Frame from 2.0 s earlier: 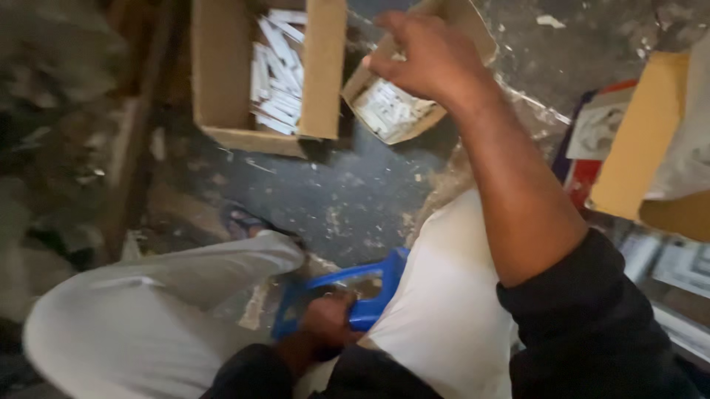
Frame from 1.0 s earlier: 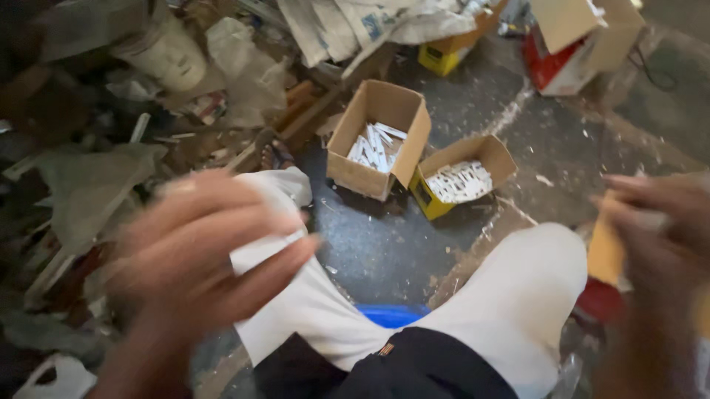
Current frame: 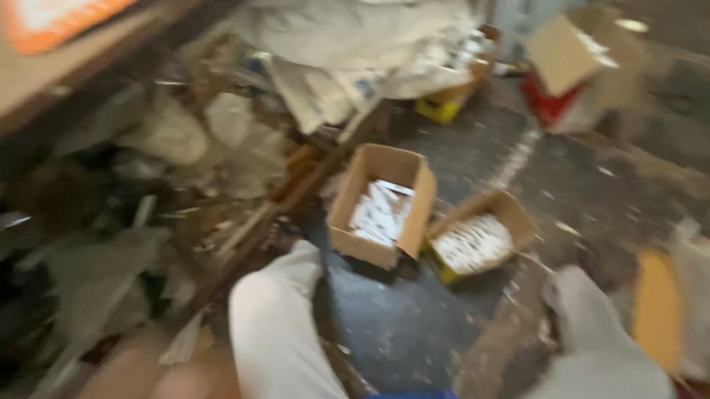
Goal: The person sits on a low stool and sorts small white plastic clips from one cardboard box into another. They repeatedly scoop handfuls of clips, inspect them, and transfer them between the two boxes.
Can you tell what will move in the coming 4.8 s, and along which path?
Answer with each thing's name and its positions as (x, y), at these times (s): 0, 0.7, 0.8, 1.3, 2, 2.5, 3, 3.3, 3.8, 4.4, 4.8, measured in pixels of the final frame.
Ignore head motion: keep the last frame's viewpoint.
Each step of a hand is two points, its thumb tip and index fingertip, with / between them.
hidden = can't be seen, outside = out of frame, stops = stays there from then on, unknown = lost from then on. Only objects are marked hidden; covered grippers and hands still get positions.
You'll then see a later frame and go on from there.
right hand: (606, 219)/(676, 186) (438, 285)/(452, 265) (440, 290)/(454, 267) (442, 289)/(455, 264) (451, 264)/(459, 253) (458, 282)/(462, 270) (456, 298)/(454, 274) (454, 299)/(454, 279) (463, 314)/(464, 291) (433, 308)/(455, 261) (436, 283)/(466, 251)

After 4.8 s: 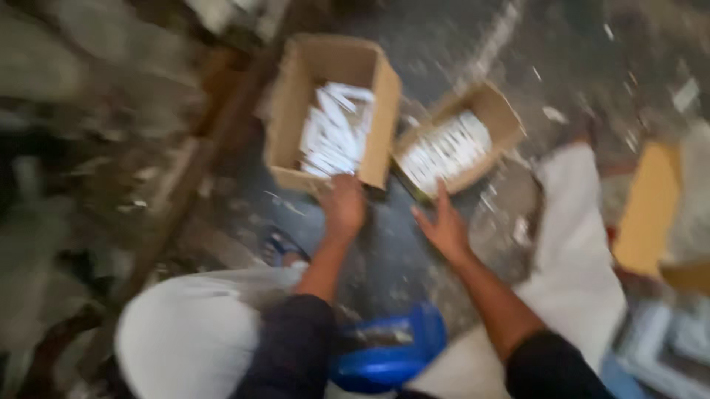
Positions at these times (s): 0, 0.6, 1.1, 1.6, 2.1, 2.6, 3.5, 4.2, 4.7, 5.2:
large brown cardboard box: (333, 115) (334, 115) (351, 148) stops
small yellow cardboard box: (457, 144) (448, 156) (441, 195) (435, 205) stops
handful of white plastic clips: hidden hidden hidden hidden hidden (428, 214) (522, 258) (447, 154) (447, 127) (453, 155)
left hand: (360, 187)/(356, 179) (340, 189)/(346, 182) (346, 186)/(350, 173) (322, 227)/(316, 206) (346, 300)/(340, 281) (344, 280)/(361, 238) (500, 259)/(523, 237) (408, 161)/(401, 147) (353, 127)/(343, 94) (367, 138)/(361, 132)
right hand: (409, 209)/(441, 168) (417, 215)/(423, 218) (412, 254)/(434, 254) (408, 227)/(427, 183) (401, 225)/(423, 191) (424, 217)/(420, 206) (520, 251)/(531, 237) (468, 148)/(465, 145) (471, 126)/(467, 123) (466, 147)/(454, 135)

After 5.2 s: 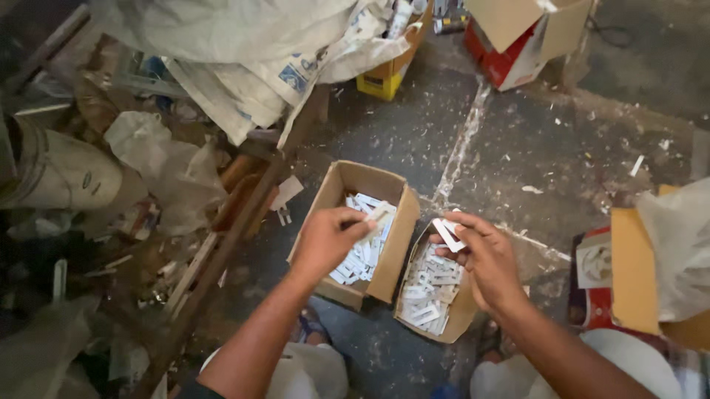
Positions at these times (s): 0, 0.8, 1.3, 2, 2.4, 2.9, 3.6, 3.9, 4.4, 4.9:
handful of white plastic clips: (448, 234) (428, 252) (471, 230) (461, 217) hidden hidden hidden hidden hidden hidden
handful of white plastic clips: hidden hidden hidden hidden hidden hidden (441, 278) (464, 259) (456, 269) (472, 256)
white plastic piece with round tab: hidden hidden hidden hidden hidden hidden hidden (444, 230) (428, 243) (367, 209)
left hand: (375, 225)/(369, 220) (410, 246)/(415, 237) (371, 231)/(365, 209) (370, 219)/(361, 206) (370, 226)/(356, 212) (385, 234)/(374, 210) (407, 261)/(398, 240) (417, 233)/(409, 209) (425, 232)/(425, 231) (366, 194)/(359, 184)
right hand: (458, 227)/(446, 217) (443, 249)/(429, 238) (468, 231)/(468, 218) (458, 225)/(461, 213) (435, 301)/(421, 274) (419, 321)/(404, 299) (443, 287)/(426, 265) (446, 261)/(437, 234) (442, 275)/(434, 246) (457, 255)/(454, 232)

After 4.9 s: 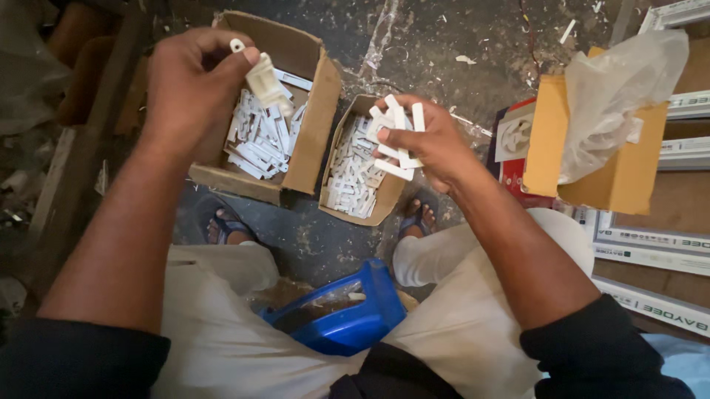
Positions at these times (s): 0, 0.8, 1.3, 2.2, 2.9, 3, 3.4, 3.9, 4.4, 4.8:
handful of white plastic clips: (398, 135) (426, 110) (402, 120) (374, 134) (383, 123) (384, 122) (385, 121) (388, 112) (379, 106) (393, 110)
white plastic piece with round tab: (263, 78) (309, 114) hidden hidden hidden hidden hidden hidden hidden hidden
long white U-shaped clip: hidden hidden hidden hidden (355, 108) (348, 105) (342, 109) (328, 93) hidden hidden
white plastic clip: hidden hidden hidden hidden hidden hidden hidden hidden (352, 97) (307, 99)
left hand: (258, 55)/(246, 39) (302, 128)/(291, 111) (368, 137)/(363, 136) (348, 119)/(343, 119) (326, 102)/(327, 101) (319, 95)/(320, 96) (307, 95)/(308, 92) (292, 83)/(293, 83) (314, 108)/(306, 83) (297, 100)/(288, 84)
right hand: (381, 135)/(378, 108) (412, 100)/(420, 74) (391, 109)/(402, 83) (371, 115)/(362, 107) (386, 105)/(374, 106) (386, 105)/(376, 104) (378, 112)/(375, 106) (371, 117)/(379, 98) (370, 111)/(380, 95) (392, 96)/(385, 93)

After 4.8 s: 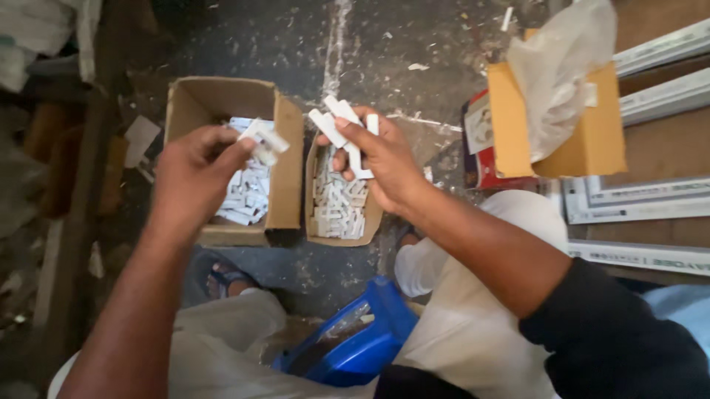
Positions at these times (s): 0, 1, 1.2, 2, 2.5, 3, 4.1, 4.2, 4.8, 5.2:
handful of white plastic clips: (346, 133) (346, 155) (343, 135) (359, 153) (334, 172) hidden hidden hidden hidden hidden
handful of white plastic clips: hidden hidden hidden hidden hidden hidden (334, 204) (338, 191) (352, 121) (362, 136)
white U-shaped clip: hidden (297, 138) (262, 123) hidden hidden hidden hidden hidden hidden hidden
white U-shaped clip: hidden hidden hidden hidden hidden hidden hidden hidden (320, 142) (255, 136)
left hand: (253, 145)/(243, 133) (269, 142)/(271, 140) (234, 133)/(236, 128) (234, 144)/(205, 103) (312, 166)/(312, 157) (240, 158)/(216, 124) (261, 157)/(242, 122) (271, 157)/(253, 124) (300, 147)/(290, 158) (243, 137)/(235, 137)
right hand: (341, 121)/(336, 119) (331, 133)/(324, 138) (340, 123)/(331, 123) (355, 109)/(339, 126) (350, 122)/(317, 118) (339, 197)/(329, 174) (334, 211)/(318, 194) (331, 197)/(322, 187) (333, 143)/(328, 124) (358, 105)/(338, 112)

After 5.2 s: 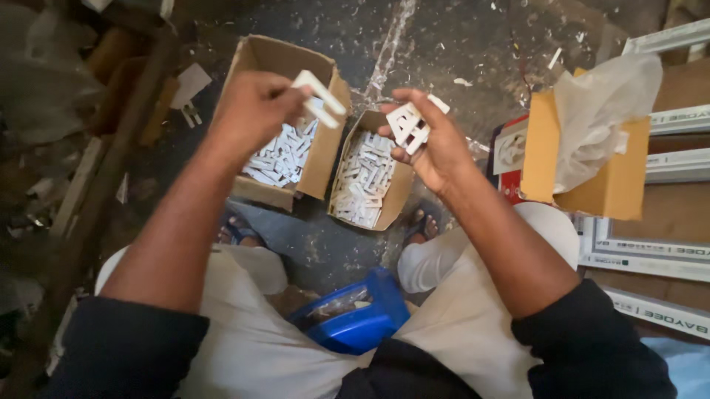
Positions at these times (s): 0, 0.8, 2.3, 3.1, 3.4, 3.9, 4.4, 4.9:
handful of white plastic clips: (413, 123) (363, 166) (305, 90) hidden hidden hidden hidden hidden
left hand: (309, 96)/(299, 96) (364, 128)/(365, 122) (297, 93)/(286, 85) (292, 93)/(265, 70) (239, 89)/(213, 57) (271, 143)/(252, 98) (299, 131)/(283, 89) (321, 111)/(306, 79)
right hand: (418, 94)/(396, 96) (385, 116)/(342, 143) (379, 123)/(372, 119) (361, 161)/(367, 139) (347, 168)/(370, 129) (349, 166)/(370, 133) (359, 172)/(366, 142) (378, 150)/(377, 133)

